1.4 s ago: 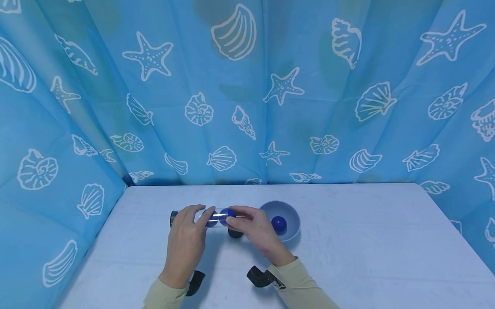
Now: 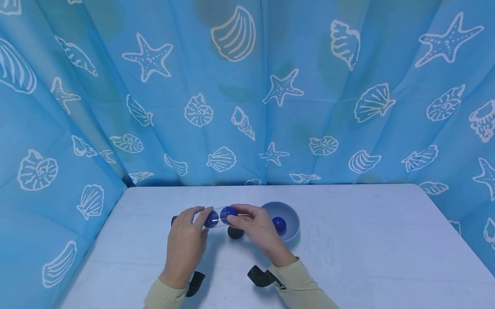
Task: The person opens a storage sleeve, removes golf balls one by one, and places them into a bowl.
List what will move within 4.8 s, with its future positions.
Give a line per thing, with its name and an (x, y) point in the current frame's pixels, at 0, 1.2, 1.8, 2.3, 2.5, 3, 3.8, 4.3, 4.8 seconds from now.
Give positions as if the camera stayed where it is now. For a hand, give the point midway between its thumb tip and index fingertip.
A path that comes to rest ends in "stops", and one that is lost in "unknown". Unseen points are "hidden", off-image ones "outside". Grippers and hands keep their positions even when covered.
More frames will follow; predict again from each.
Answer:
blue golf ball: (229, 215) (239, 208) (243, 209) (248, 210) (250, 209) (258, 208) (265, 211) (267, 213) (268, 214)
right hand: (235, 208) (244, 202) (246, 204) (251, 205) (253, 204) (260, 202) (266, 205) (267, 208) (267, 210)

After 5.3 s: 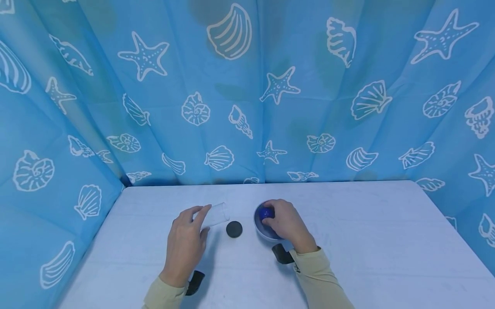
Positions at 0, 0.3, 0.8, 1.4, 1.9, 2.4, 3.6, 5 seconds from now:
right hand: (267, 210) (269, 211) (269, 211) (265, 204) (259, 200) (253, 198) (240, 200) (231, 206)

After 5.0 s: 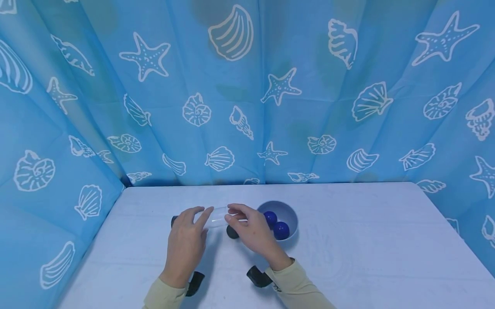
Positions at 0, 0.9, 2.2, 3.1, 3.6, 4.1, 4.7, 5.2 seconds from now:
blue golf ball: hidden hidden (224, 219) (224, 219) (225, 218) (226, 216) (230, 211) (236, 207)
right hand: (232, 207) (230, 209) (231, 211) (230, 211) (232, 211) (233, 209) (236, 205) (241, 202)

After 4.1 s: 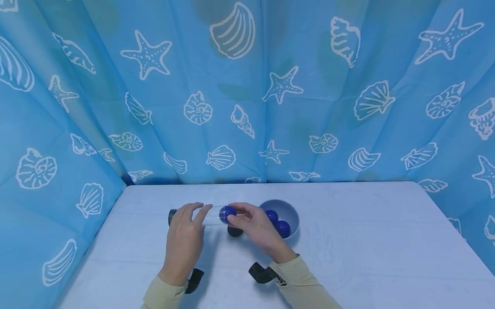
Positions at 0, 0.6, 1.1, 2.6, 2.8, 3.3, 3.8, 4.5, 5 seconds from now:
blue golf ball: (227, 215) (231, 210) (237, 206) (257, 199) (260, 199) (265, 200) (270, 201) (274, 204) (277, 207)
right hand: (234, 207) (238, 204) (243, 200) (261, 193) (264, 193) (268, 194) (273, 195) (275, 199) (278, 202)

